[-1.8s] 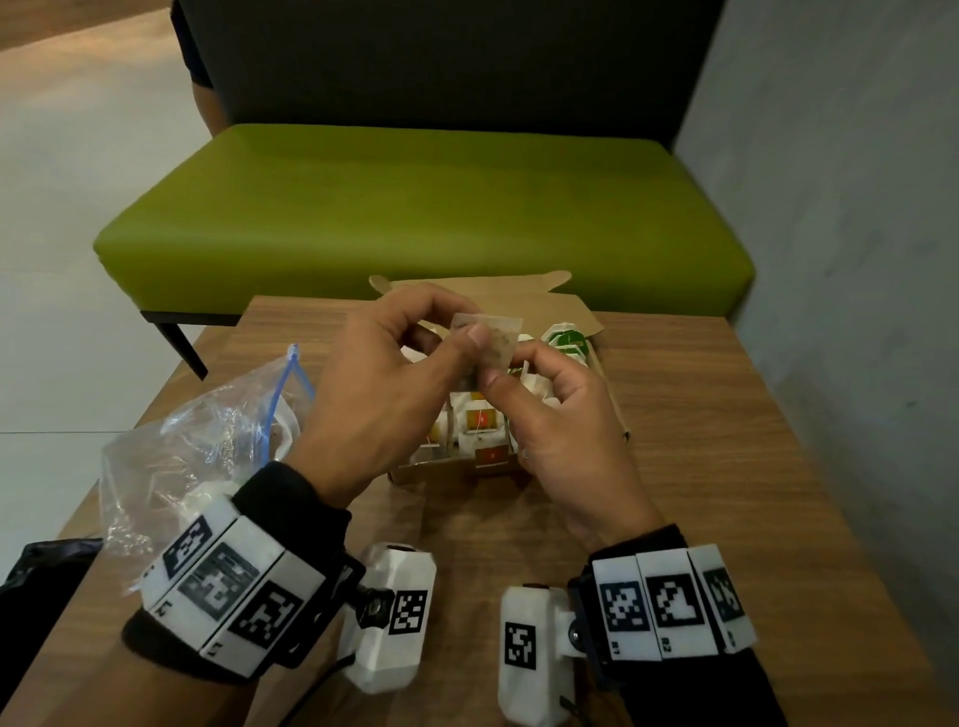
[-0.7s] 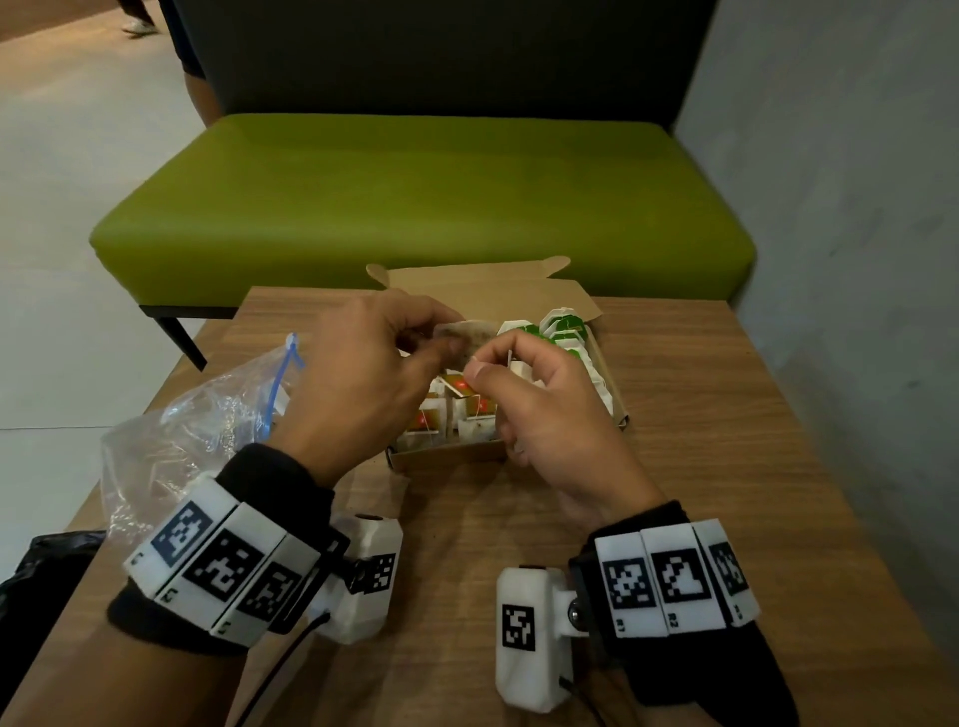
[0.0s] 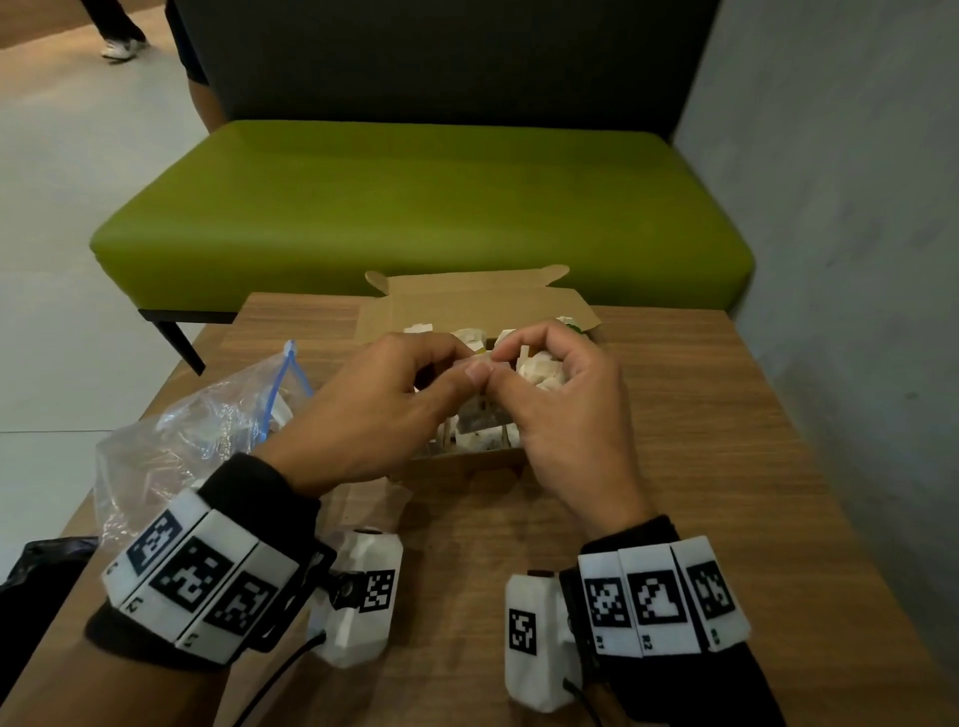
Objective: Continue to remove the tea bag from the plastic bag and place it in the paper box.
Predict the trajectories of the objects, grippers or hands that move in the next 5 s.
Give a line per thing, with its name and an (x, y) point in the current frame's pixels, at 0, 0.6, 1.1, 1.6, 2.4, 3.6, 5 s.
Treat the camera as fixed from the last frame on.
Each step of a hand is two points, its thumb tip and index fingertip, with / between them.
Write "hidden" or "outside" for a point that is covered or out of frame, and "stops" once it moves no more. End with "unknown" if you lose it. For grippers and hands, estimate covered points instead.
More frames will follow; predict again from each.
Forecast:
tea bag with orange tag: (478, 399) (432, 381) (477, 421) (483, 416) (469, 419) stops
tea bag with orange tag: hidden hidden hidden hidden hidden (507, 385) (463, 369)
left hand: (494, 358)/(493, 389) (442, 357)/(439, 360) (481, 414)/(473, 407) (487, 413)/(477, 398) (474, 386)/(473, 335) (509, 374)/(504, 382) (471, 324)/(467, 337)
right hand: (473, 361)/(490, 359) (505, 375)/(499, 370) (503, 412)/(494, 409) (492, 455)/(468, 447) (493, 443)/(470, 438) (457, 415)/(470, 330) (477, 357)/(484, 359)

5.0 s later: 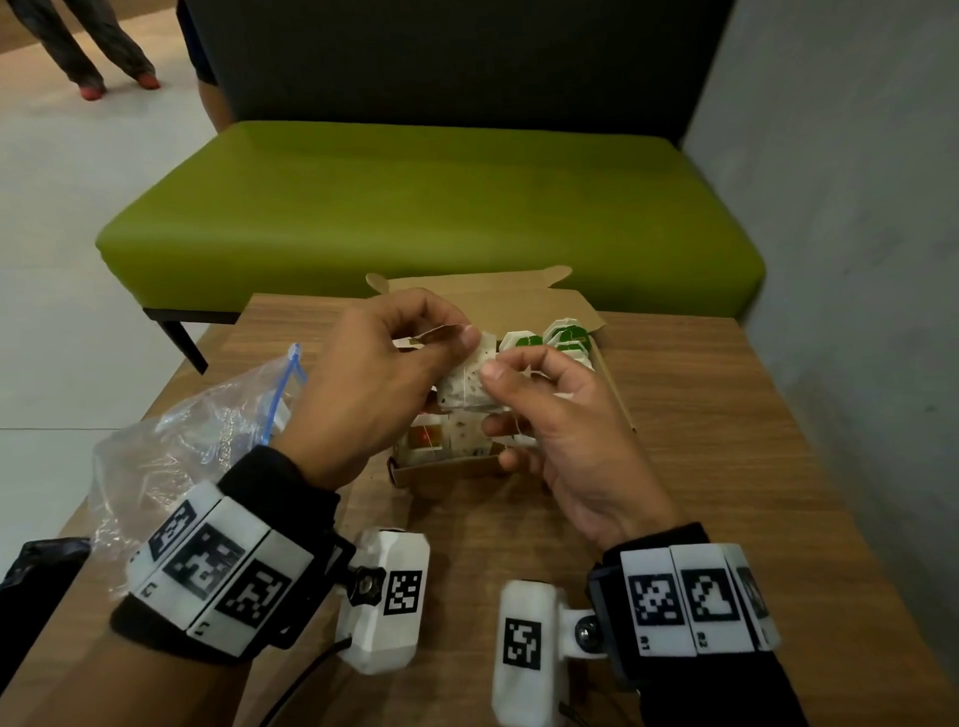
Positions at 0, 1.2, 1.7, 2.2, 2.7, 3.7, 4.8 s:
tea bag with orange tag: (468, 378) (466, 385) (454, 413) (419, 431) (427, 441) (437, 443) hidden
left hand: (477, 331)/(473, 344) (472, 355)/(466, 327) (448, 389)/(447, 398) (426, 401)/(420, 401) (436, 436)/(413, 430) (444, 429)/(443, 425) (485, 414)/(487, 399)
right hand: (483, 366)/(490, 367) (485, 363)/(480, 371) (478, 401)/(477, 393) (469, 458)/(447, 449) (451, 465)/(449, 449) (451, 465)/(448, 442) (519, 440)/(511, 431)

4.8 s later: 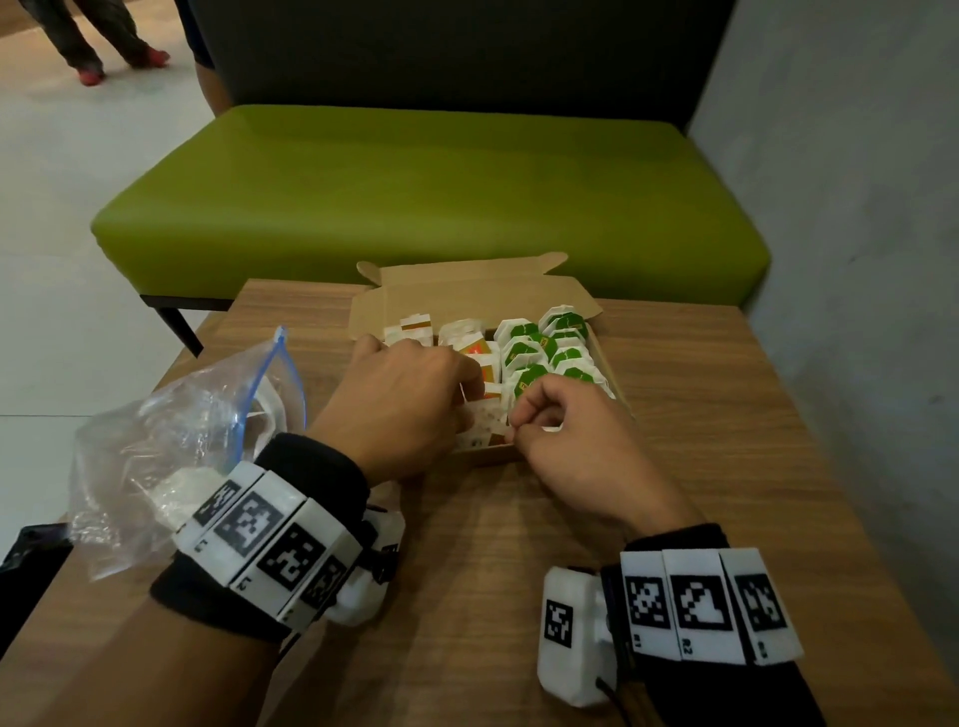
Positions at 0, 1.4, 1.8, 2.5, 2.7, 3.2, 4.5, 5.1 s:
tea bag with orange tag: hidden (512, 347) (510, 339) (470, 351) (477, 363) (476, 357) (477, 335) (485, 337)
left hand: (479, 401)/(482, 386) (498, 311)/(500, 320) (520, 345)/(506, 336) (477, 329)/(478, 334) (476, 339)/(468, 364) (491, 351)/(482, 365) (467, 320)/(490, 307) (472, 303)/(469, 355)
right hand: (514, 427)/(506, 418) (485, 383)/(482, 356) (486, 367)/(476, 357) (481, 336)/(462, 348) (495, 327)/(484, 326) (505, 316)/(490, 303) (501, 311)/(498, 311) (513, 308)/(509, 295)

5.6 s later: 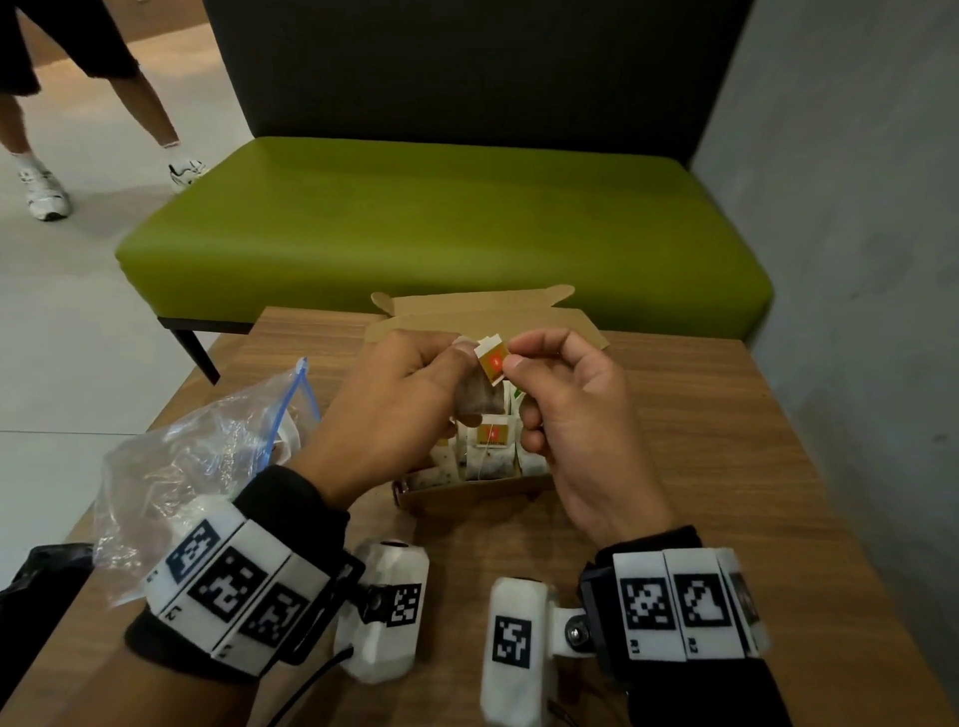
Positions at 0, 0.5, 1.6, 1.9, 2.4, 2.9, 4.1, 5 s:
tea bag with orange tag: (481, 381) (482, 363) (492, 364) (483, 371) (485, 376) (483, 385) (490, 445) (495, 450)
left hand: (470, 336)/(484, 388) (491, 338)/(515, 381) (480, 339)/(502, 342) (481, 326)/(496, 335) (480, 346)/(490, 326) (479, 346)/(489, 327) (478, 421)/(486, 408) (499, 444)/(499, 426)
right hand: (505, 362)/(508, 352) (502, 352)/(509, 353) (521, 338)/(506, 350) (510, 349)/(503, 360) (507, 354)/(509, 376) (507, 350)/(501, 360) (506, 440)/(497, 451) (508, 451)/(499, 466)

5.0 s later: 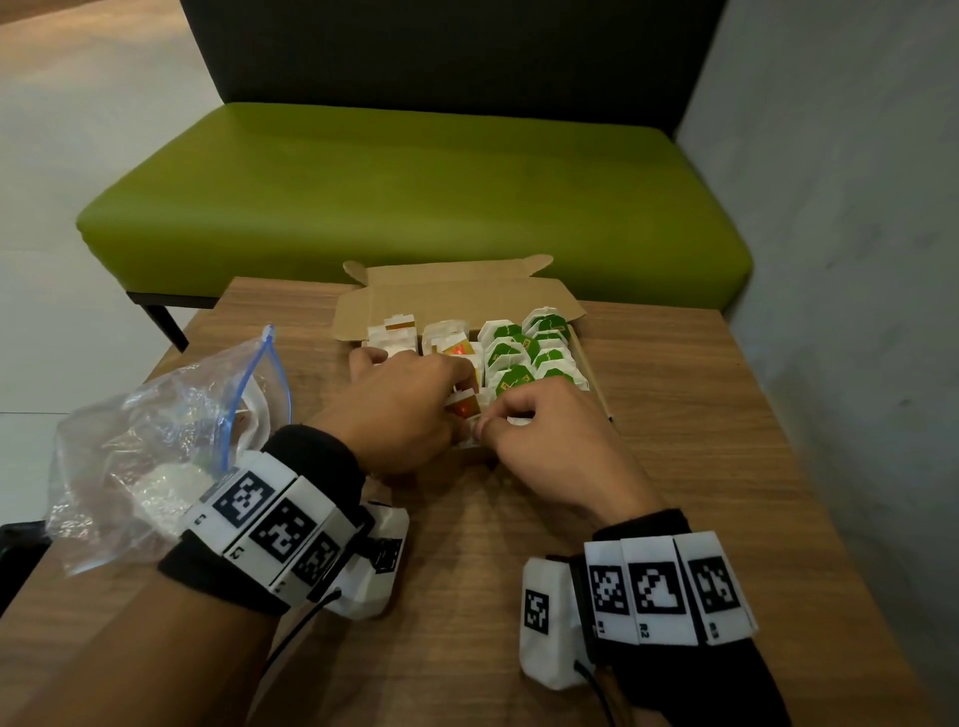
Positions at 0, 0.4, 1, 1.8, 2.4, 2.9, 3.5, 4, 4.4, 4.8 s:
left hand: (471, 410)/(471, 391) (470, 411)/(469, 389) (471, 400)/(483, 377) (482, 397)/(462, 345) (452, 378)/(465, 325) (454, 348)/(478, 329) (465, 353)/(481, 328) (459, 342)/(480, 320) (461, 298)/(459, 279) (526, 403)/(525, 331)
right hand: (480, 415)/(471, 431) (465, 433)/(457, 441) (470, 428)/(465, 446) (449, 438)/(454, 448) (446, 432)/(447, 435) (446, 436)/(445, 437) (444, 439)/(453, 440) (446, 433)/(446, 428) (475, 329)/(470, 391) (555, 285)/(480, 316)

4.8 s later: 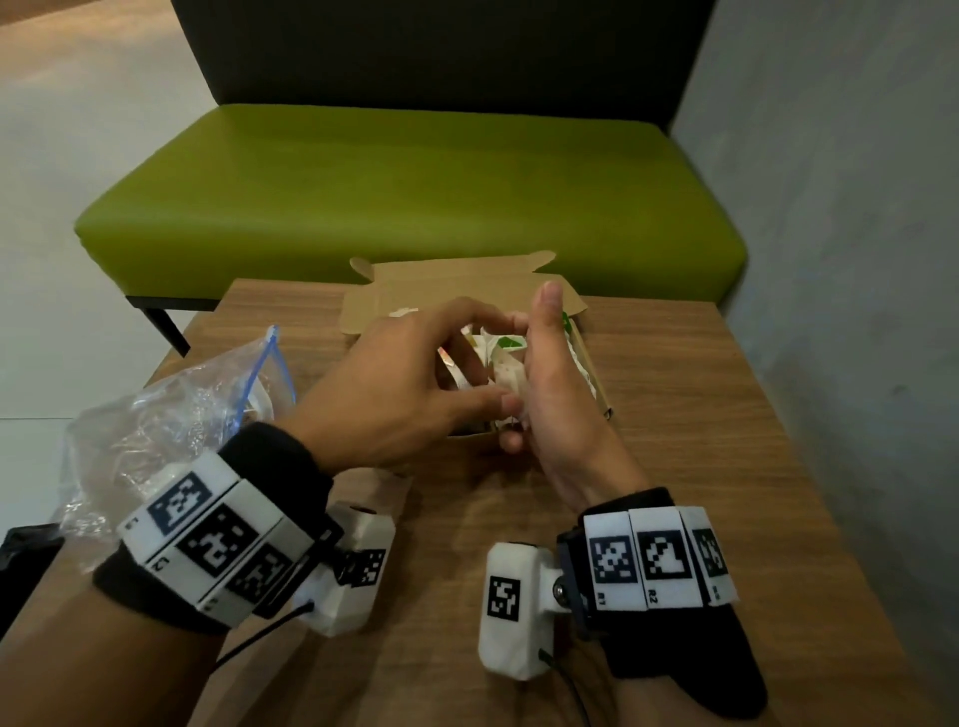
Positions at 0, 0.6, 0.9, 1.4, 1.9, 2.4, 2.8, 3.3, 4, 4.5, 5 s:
tea bag with orange tag: (508, 378) (489, 363) (481, 352) (470, 352) (475, 350) (481, 371) (459, 403) (471, 405) (462, 420) stops
left hand: (526, 397)/(523, 327) (470, 343)/(472, 340) (473, 366)/(470, 341) (469, 331)/(465, 330) (465, 306)/(465, 321) (468, 359)/(463, 355) (450, 385)/(443, 381) (478, 395)/(450, 388) (446, 364)/(439, 322) (426, 350)/(432, 338) (445, 361)/(447, 330)
right hand: (552, 281)/(479, 313) (485, 368)/(482, 322) (491, 342)/(495, 328) (480, 347)/(494, 328) (447, 354)/(460, 328) (463, 375)/(475, 353) (484, 436)/(465, 417) (473, 412)/(474, 381) (478, 350)/(473, 339) (469, 358)/(456, 356) (474, 358)/(448, 363)

